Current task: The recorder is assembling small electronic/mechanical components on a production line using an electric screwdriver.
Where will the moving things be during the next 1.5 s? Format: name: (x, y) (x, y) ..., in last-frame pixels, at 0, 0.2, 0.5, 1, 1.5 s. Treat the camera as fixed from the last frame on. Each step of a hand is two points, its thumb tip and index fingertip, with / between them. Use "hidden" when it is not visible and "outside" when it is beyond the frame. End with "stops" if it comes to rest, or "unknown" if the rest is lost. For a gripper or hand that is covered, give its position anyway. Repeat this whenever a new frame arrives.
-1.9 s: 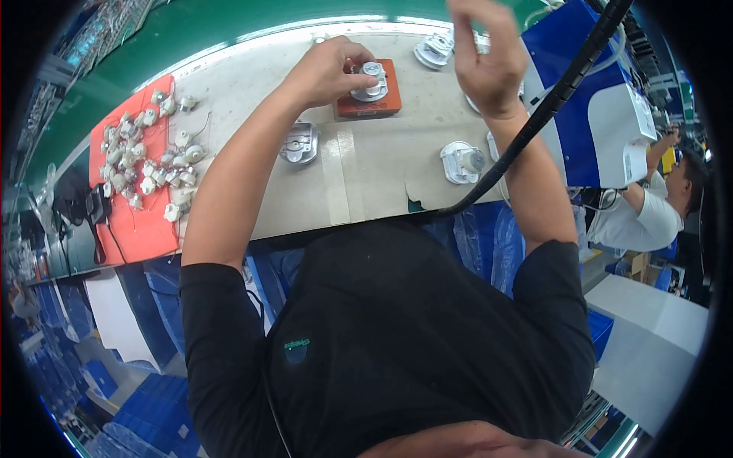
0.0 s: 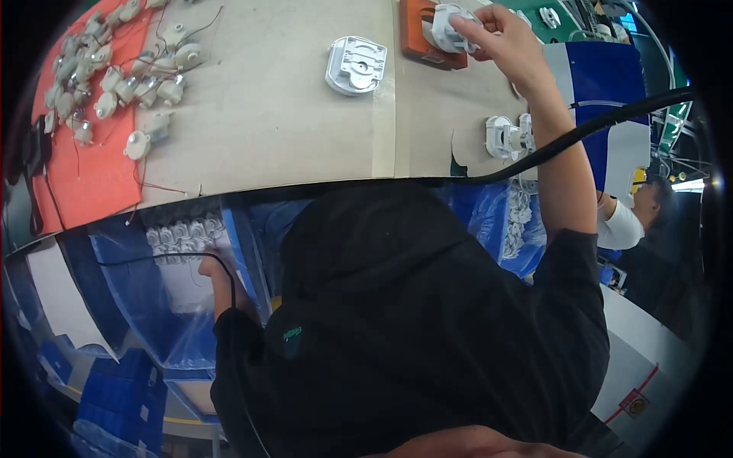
white plastic housing: (451, 30) (452, 30) (434, 29) stops
white plastic housing: (550, 17) (550, 17) (550, 17) (550, 17) outside
left hand: (199, 248)/(205, 251) (206, 233)/(214, 242) (199, 252)/(209, 262) (40, 334)/(39, 334) outside
right hand: (453, 22)/(464, 21) (444, 9)/(469, 25) (421, 16)/(448, 22) (423, 1)/(448, 4) outside

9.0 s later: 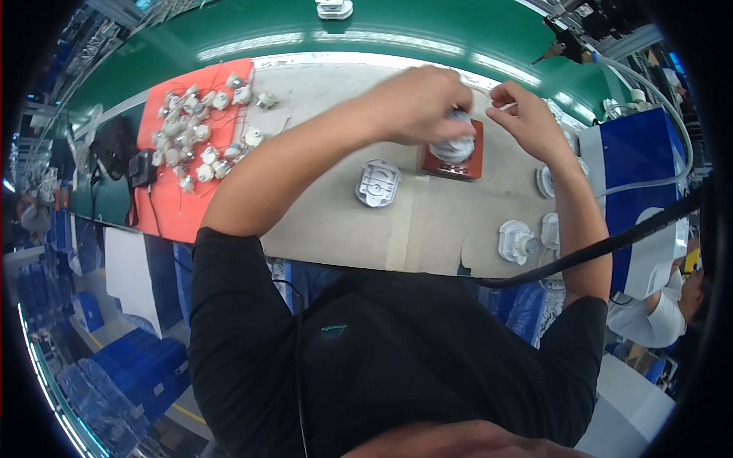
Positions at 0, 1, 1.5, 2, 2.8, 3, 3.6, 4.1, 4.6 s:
white plastic housing: (452, 140) (362, 45) (384, 94) stops
white plastic housing: hidden (594, 90) (594, 90) hidden hidden hidden (555, 63) (551, 55) (470, 132)
left hand: (454, 131)/(453, 111) (371, 61)/(360, 30) (336, 100)/(337, 85) (160, 308)/(155, 308) (296, 277)/(290, 283) (285, 286)/(268, 289) (147, 290)/(145, 292) (212, 167)/(199, 150) (269, 97)/(265, 78)
right hand: (490, 109)/(496, 97) (565, 115)/(575, 106) (581, 146)/(582, 130) (611, 188)/(614, 179) (612, 195)/(616, 185) (588, 202)/(591, 189) (538, 67)/(561, 73) (545, 60)/(556, 62) (471, 150)/(479, 102)

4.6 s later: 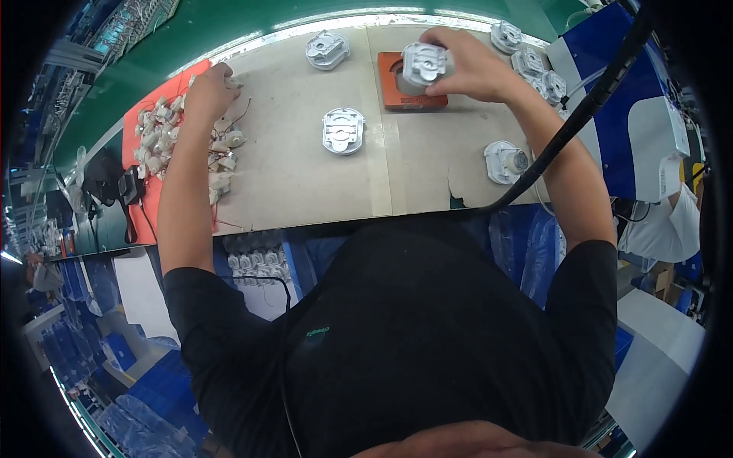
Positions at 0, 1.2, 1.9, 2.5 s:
white plastic housing: (424, 65) (412, 75) stops
small motor with wires: (233, 84) (378, 38) (403, 64) (404, 61)
left hand: (233, 91)/(225, 76) (383, 48)/(385, 19) (399, 68)/(418, 57) (400, 66)/(425, 63)
right hand: (433, 84)/(428, 38) (455, 89)/(459, 56) (465, 101)/(470, 78) (470, 97)/(475, 61)

